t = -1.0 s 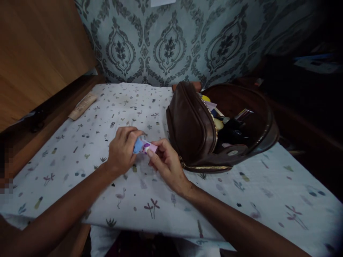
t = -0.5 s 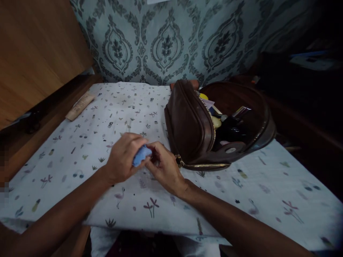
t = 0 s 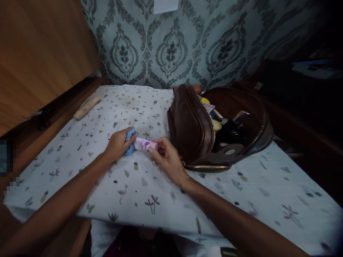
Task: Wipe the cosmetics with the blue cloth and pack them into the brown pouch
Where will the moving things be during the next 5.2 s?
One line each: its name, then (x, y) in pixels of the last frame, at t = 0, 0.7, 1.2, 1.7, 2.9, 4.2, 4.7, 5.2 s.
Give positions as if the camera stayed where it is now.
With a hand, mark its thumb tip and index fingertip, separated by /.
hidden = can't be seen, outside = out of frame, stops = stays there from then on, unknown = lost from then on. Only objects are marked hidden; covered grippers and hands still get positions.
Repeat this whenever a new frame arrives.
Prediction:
blue cloth: (130, 142) (150, 155) (136, 148) (158, 157) (233, 178) (239, 175) (239, 177) (234, 179)
small pink and purple tube: (146, 146) (149, 146) (152, 146) (207, 146) (290, 117) (230, 125) (219, 132) (218, 135)
left hand: (137, 133)/(130, 140) (153, 157)/(156, 140) (137, 147)/(141, 148) (177, 155)/(162, 163) (211, 175)/(248, 151) (221, 168)/(249, 147) (213, 170)/(255, 148) (205, 168)/(252, 148)
right hand: (148, 148)/(153, 147) (150, 148)/(151, 151) (148, 149)/(152, 147) (199, 155)/(206, 140) (298, 116)/(300, 100) (232, 129)/(224, 121) (219, 135)/(224, 140) (234, 127)/(215, 123)

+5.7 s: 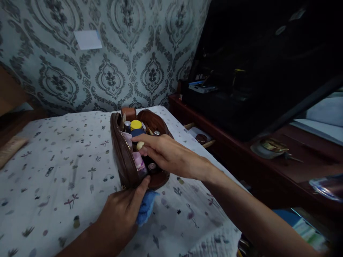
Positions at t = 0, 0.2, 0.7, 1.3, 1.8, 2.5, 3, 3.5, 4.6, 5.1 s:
blue cloth: (146, 207) (146, 207) (145, 207) (122, 206) (83, 193) (74, 188) (74, 188) (74, 187) (2, 167) (3, 166)
left hand: (128, 205)/(150, 175) (129, 208)/(149, 174) (126, 210)/(148, 174) (118, 203)/(130, 180) (82, 194)/(89, 180) (73, 190)/(78, 183) (73, 191)/(78, 183) (73, 191)/(78, 184) (4, 175)/(1, 166) outside
right hand: (144, 148)/(131, 144) (151, 142)/(138, 139) (148, 157)/(132, 152) (142, 171)/(129, 164) (131, 206)/(111, 211) (138, 159)/(137, 162) (146, 151)/(138, 145) (113, 195)/(100, 193) (60, 211)/(63, 209) (58, 212)/(65, 208)

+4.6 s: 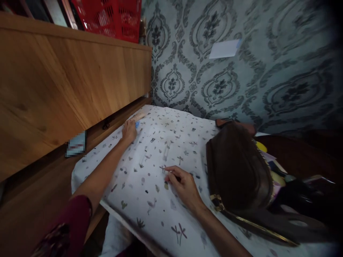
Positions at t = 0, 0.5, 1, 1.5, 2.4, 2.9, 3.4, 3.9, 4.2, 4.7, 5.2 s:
blue cloth: (137, 124) (135, 123) (134, 121) (140, 125) (154, 138) (151, 144) (164, 171) (170, 156) (166, 152) (161, 147) hidden
beige cosmetic tube: (138, 117) (138, 117) (140, 118) (146, 121) (163, 134) (162, 135) (166, 153) (173, 164) (163, 149) (172, 161) (176, 167)
left hand: (136, 129)/(137, 123) (132, 127)/(131, 120) (135, 123)/(132, 121) (145, 126)/(141, 126) (159, 138)/(154, 136) (160, 138)/(159, 132) (183, 160)/(175, 164) (175, 142)/(178, 141) (182, 161)/(179, 165) (167, 145)/(165, 149) (176, 154)/(173, 156)
right hand: (168, 172)/(163, 172) (166, 172)/(164, 172) (167, 173)/(164, 172) (169, 174)/(163, 173) (172, 186)/(166, 185) (174, 182)/(167, 180) (176, 176)/(179, 163) (171, 173)/(174, 165) (174, 172)/(174, 168) (177, 174)/(176, 168) (178, 176)/(174, 163)

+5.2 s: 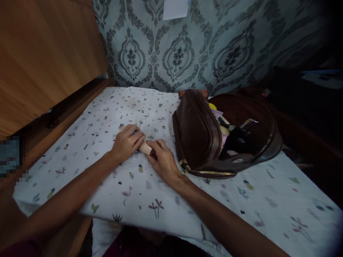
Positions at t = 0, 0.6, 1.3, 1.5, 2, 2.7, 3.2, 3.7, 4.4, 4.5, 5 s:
blue cloth: hidden hidden hidden (121, 144) (117, 139) (118, 149) (116, 142) (146, 139) (138, 142) (135, 143) (143, 141)
beige cosmetic tube: (144, 147) (143, 144) (142, 146) (136, 143) (134, 144) (137, 146) (135, 146) (140, 150) (142, 149) (142, 148) (136, 149)
left hand: (143, 135)/(142, 137) (139, 132)/(138, 136) (139, 132)/(135, 140) (128, 126)/(125, 133) (123, 118)/(117, 130) (131, 131)/(126, 139) (124, 121)/(118, 131) (149, 132)/(143, 134) (147, 148)/(140, 145) (143, 143)/(136, 143) (131, 130)/(124, 140)
right hand: (150, 155)/(144, 144) (144, 148)/(148, 146) (144, 154)/(144, 143) (145, 154)/(145, 143) (142, 153)/(145, 146) (144, 150)/(148, 144) (143, 152)/(145, 144) (142, 156)/(142, 150) (143, 154)/(150, 149) (143, 153)/(151, 148) (143, 149)/(148, 145)

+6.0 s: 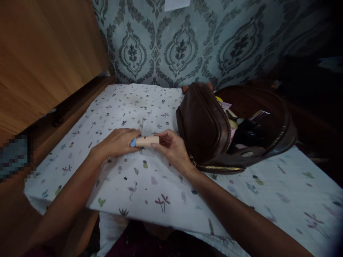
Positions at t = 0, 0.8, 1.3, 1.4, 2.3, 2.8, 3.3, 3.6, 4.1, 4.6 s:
beige cosmetic tube: (146, 142) (151, 139) (147, 136) (147, 135) (148, 135) (147, 134) (147, 134) (149, 137) (148, 136) (150, 139)
left hand: (139, 146)/(136, 143) (140, 140)/(143, 135) (136, 141)/(140, 133) (136, 139)/(139, 132) (138, 137)/(139, 130) (138, 136)/(138, 129) (139, 137)/(139, 130) (140, 137)/(140, 131) (140, 137)/(139, 131) (145, 142)/(146, 134)
right hand: (151, 144)/(157, 139) (162, 131)/(165, 141) (159, 139)/(157, 127) (158, 139)/(159, 123) (164, 132)/(163, 125) (157, 137)/(158, 126) (161, 133)/(161, 128) (164, 128)/(166, 141) (158, 134)/(162, 135) (158, 134)/(163, 138)

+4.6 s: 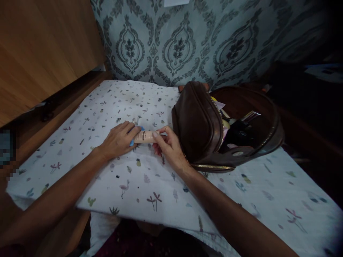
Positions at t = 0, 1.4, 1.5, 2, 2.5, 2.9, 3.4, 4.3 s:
blue cloth: (133, 141) (128, 137) (129, 138) (135, 150) (128, 142) (119, 150) (115, 154) (144, 141)
beige cosmetic tube: (144, 136) (144, 134) (147, 133) (160, 127) (144, 159) (151, 172) (150, 177) (152, 158)
left hand: (139, 139)/(140, 132) (135, 136)/(133, 128) (139, 138)/(135, 129) (150, 148)/(143, 140) (136, 129)/(137, 120) (134, 133)/(128, 141) (139, 132)/(131, 147) (159, 143)/(155, 126)
right hand: (152, 132)/(157, 136) (155, 128)/(159, 135) (148, 134)/(154, 138) (149, 135)/(150, 134) (133, 145)/(138, 152) (134, 149)/(132, 159) (135, 158)/(129, 167) (156, 130)/(148, 139)

